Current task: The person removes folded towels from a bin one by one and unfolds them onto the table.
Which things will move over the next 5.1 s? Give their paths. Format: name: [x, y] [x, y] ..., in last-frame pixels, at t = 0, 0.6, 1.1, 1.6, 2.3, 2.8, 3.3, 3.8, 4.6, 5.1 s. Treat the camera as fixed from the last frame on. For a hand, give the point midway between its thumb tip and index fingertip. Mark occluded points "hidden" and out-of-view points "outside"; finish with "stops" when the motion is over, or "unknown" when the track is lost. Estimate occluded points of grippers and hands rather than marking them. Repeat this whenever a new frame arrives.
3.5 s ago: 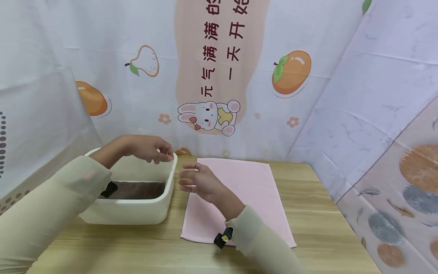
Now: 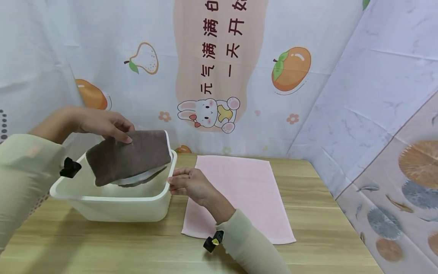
brown towel with green-striped panda side: [130, 158] [129, 136] [141, 120] [161, 119] [190, 141] [224, 162] [235, 182] [218, 201] stops
left hand: [122, 142] [133, 116] [143, 95] [158, 92] [188, 115] [221, 135] [224, 162] [198, 189] [204, 190] [202, 190]
right hand: [166, 180] [165, 180] [165, 180] [174, 178] [223, 177] [242, 175] [248, 178] [245, 178] [227, 186] [223, 195]

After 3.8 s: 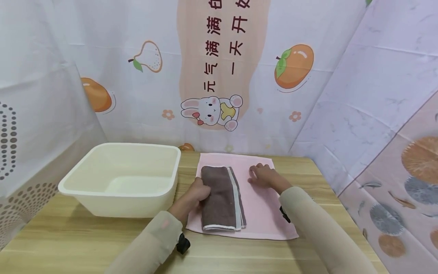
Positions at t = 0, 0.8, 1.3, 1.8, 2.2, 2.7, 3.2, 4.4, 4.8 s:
brown towel with green-striped panda side: [222, 199] [222, 198] [221, 200] [234, 195] [263, 195] [302, 206] [320, 217] [315, 219] [315, 219]
left hand: [202, 187] [208, 188] [205, 187] [220, 180] [247, 179] [285, 189] [299, 202] [339, 244] [336, 243]
right hand: [248, 176] [230, 183] [227, 192] [241, 187] [270, 188] [308, 198] [325, 208] [329, 214] [330, 215]

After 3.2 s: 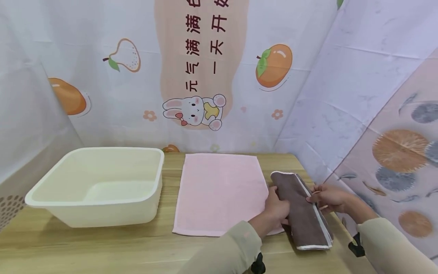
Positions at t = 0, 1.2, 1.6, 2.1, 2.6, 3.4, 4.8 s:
brown towel with green-striped panda side: [302, 210] [298, 212] [298, 213] [299, 213] [288, 216] stops
left hand: [283, 198] [321, 234] [318, 234] [293, 222] [253, 232] [317, 237] [327, 239]

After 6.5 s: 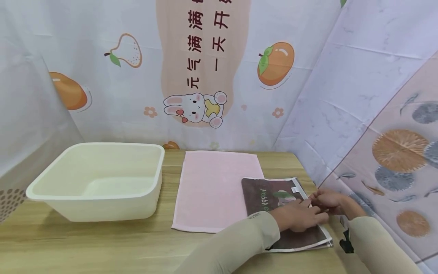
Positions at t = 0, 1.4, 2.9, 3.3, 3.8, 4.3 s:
brown towel with green-striped panda side: [285, 213] [285, 213] [276, 213] [269, 212] [251, 214] hidden
left hand: [322, 226] [266, 216] [233, 197] [221, 185] [184, 189] unknown

